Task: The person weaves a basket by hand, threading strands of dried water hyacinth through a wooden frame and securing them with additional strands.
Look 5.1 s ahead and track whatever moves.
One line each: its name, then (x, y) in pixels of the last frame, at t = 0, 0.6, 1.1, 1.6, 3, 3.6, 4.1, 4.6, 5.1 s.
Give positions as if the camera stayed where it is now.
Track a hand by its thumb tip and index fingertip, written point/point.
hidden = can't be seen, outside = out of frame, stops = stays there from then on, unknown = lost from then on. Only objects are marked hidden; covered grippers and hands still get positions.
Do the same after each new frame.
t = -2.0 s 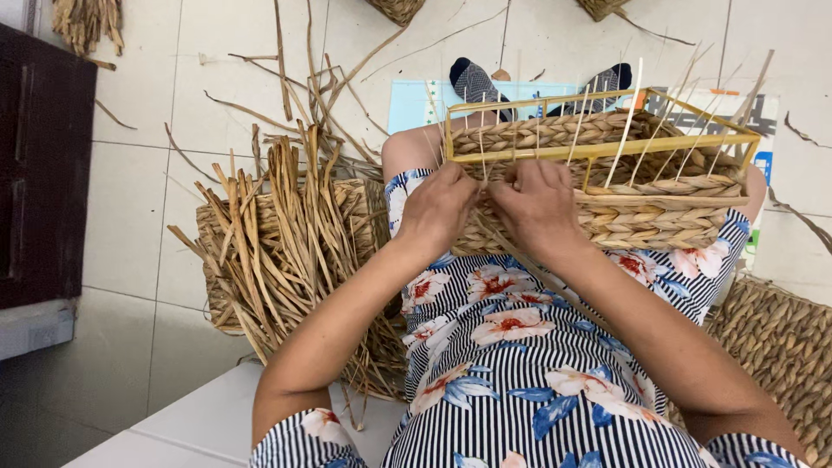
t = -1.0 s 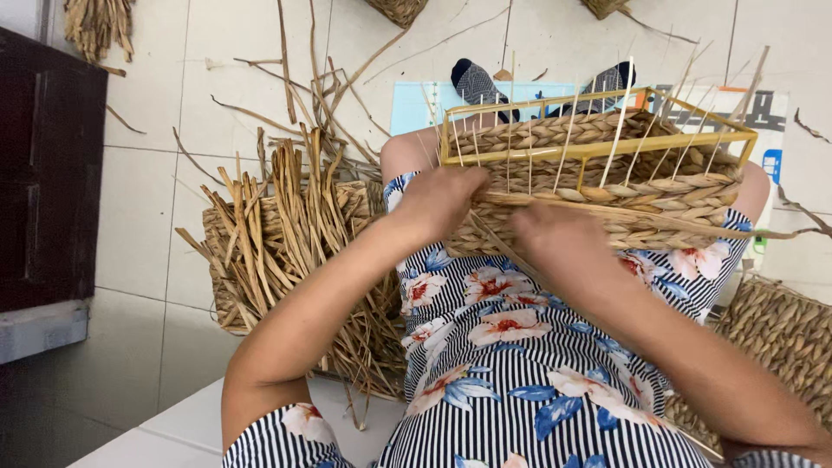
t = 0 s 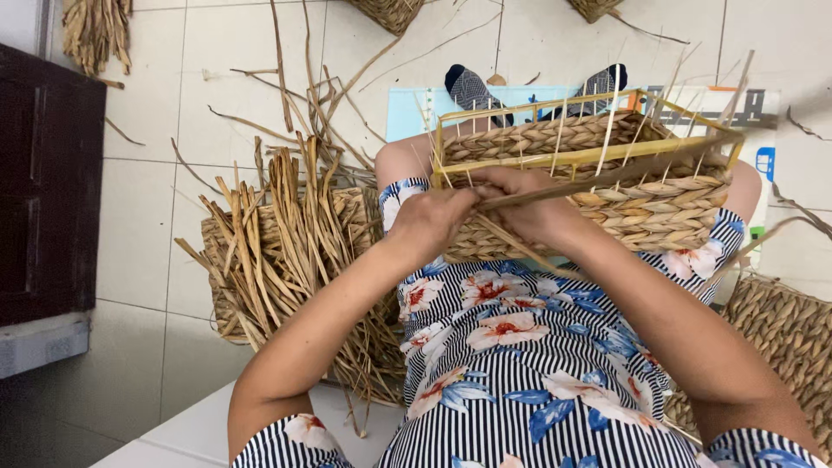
tan water hyacinth strand with curved tip: (572, 273) (561, 263) (595, 266) (625, 216) (644, 202) hidden hidden hidden (604, 275)
water hyacinth strand with brown tip: (611, 175) (623, 134) (620, 188) (671, 168) (551, 230) (527, 238) (639, 123) (612, 152) (591, 175)
left hand: (469, 211)/(472, 201) (464, 201)/(469, 197) (470, 185)/(467, 176) (479, 201)/(487, 190) (487, 195)/(490, 186) (490, 185)/(488, 173) (508, 193)/(508, 189) (501, 192)/(504, 183) (524, 192)/(525, 188)
right hand: (482, 195)/(478, 188) (548, 194)/(548, 179) (687, 197)/(710, 185) (528, 201)/(530, 186) (524, 216)/(506, 209) (521, 207)/(536, 198) (530, 206)/(534, 198) (531, 212)/(524, 216) (578, 218)/(590, 215)

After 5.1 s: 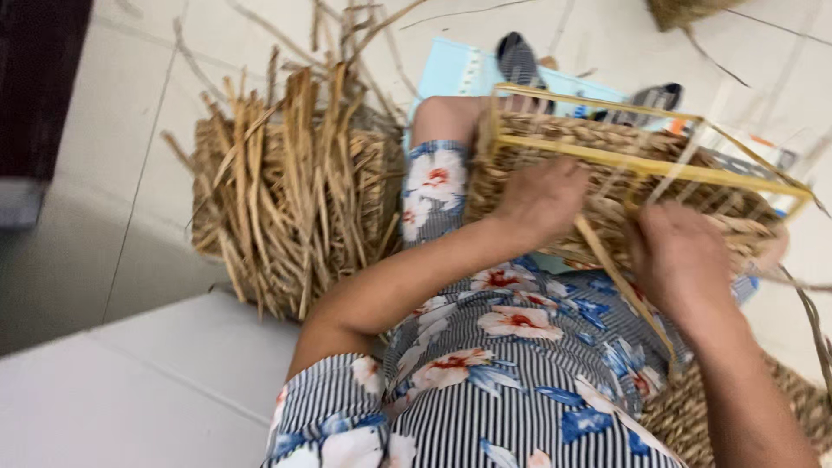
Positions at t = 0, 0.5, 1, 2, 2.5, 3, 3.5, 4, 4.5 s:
partly woven basket with yellow frame: (630, 189) (594, 177) (594, 169) (612, 175) (612, 175) (612, 175) (610, 178) (615, 177) (608, 181)
long pale water hyacinth strand: hidden hidden (252, 203) (485, 198) (661, 229) (725, 291) (722, 283) (708, 296) (767, 188)
tan water hyacinth strand with curved tip: (627, 289) (615, 269) (615, 269) (615, 269) (615, 269) (601, 264) (598, 276) (605, 210) hidden
water hyacinth strand with brown tip: (641, 189) (614, 204) hidden hidden (704, 216) (704, 216) (720, 220) (707, 222) (730, 224)
left hand: (575, 191)/(577, 187) (261, 186)/(250, 180) (287, 233)/(281, 233) (374, 170)/(378, 166) (499, 204)/(505, 195) (562, 212)/(565, 195) (551, 206)/(554, 202) (568, 187)/(586, 171) (580, 192)/(585, 184)
right hand: (627, 227)/(641, 227) (631, 222)/(649, 222) (587, 228)/(604, 224) (641, 267)/(636, 253) (687, 269)/(704, 233) (599, 227)/(602, 218) (567, 200)/(575, 185) (585, 236)/(602, 220) (613, 193)/(615, 178)

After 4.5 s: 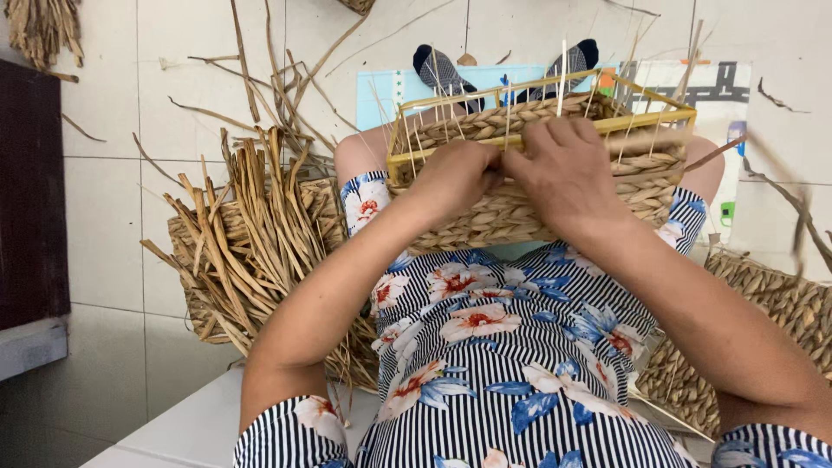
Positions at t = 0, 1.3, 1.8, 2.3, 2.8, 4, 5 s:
partly woven basket with yellow frame: (538, 160) (541, 156) (539, 162) (535, 159) (530, 164) (529, 165) (524, 146)
long pale water hyacinth strand: (663, 138) (605, 288) (637, 195) (684, 111) (652, 69) (496, 88) (584, 111)
tan water hyacinth strand with curved tip: hidden hidden hidden hidden hidden (586, 263) (586, 239)
water hyacinth strand with brown tip: (663, 173) (567, 213) hidden hidden hidden (567, 252) (587, 234)
left hand: (500, 183)/(504, 173) (508, 176)/(506, 167) (509, 180)/(503, 176) (519, 179)/(515, 174) (504, 193)/(505, 175) (506, 197)/(510, 183) (494, 175)/(502, 155)
right hand: (521, 179)/(517, 165) (605, 231)/(603, 223) (558, 221)/(565, 209) (532, 210)/(543, 197) (516, 162)/(517, 150) (512, 169)/(510, 164) (596, 81)/(597, 50)

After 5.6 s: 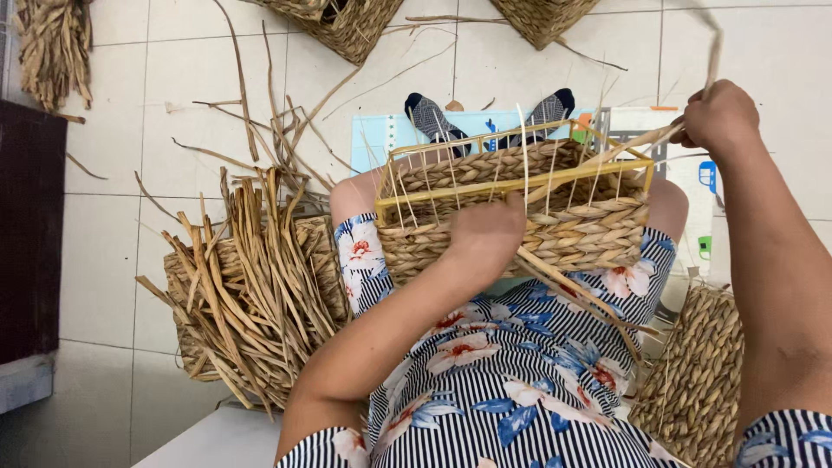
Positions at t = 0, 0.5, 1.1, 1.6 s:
partly woven basket with yellow frame: (515, 208) (513, 209) (511, 214) (516, 229)
long pale water hyacinth strand: (624, 149) (583, 183) (550, 200) (544, 344)
tan water hyacinth strand with curved tip: (588, 302) (587, 304) (591, 314) (537, 276)
left hand: (507, 224)/(508, 206) (511, 234)/(515, 224) (502, 271)/(497, 260) (507, 354)/(524, 341)
right hand: (688, 115)/(692, 109) (733, 114)/(730, 119) (655, 200)/(650, 189) (561, 333)/(563, 313)

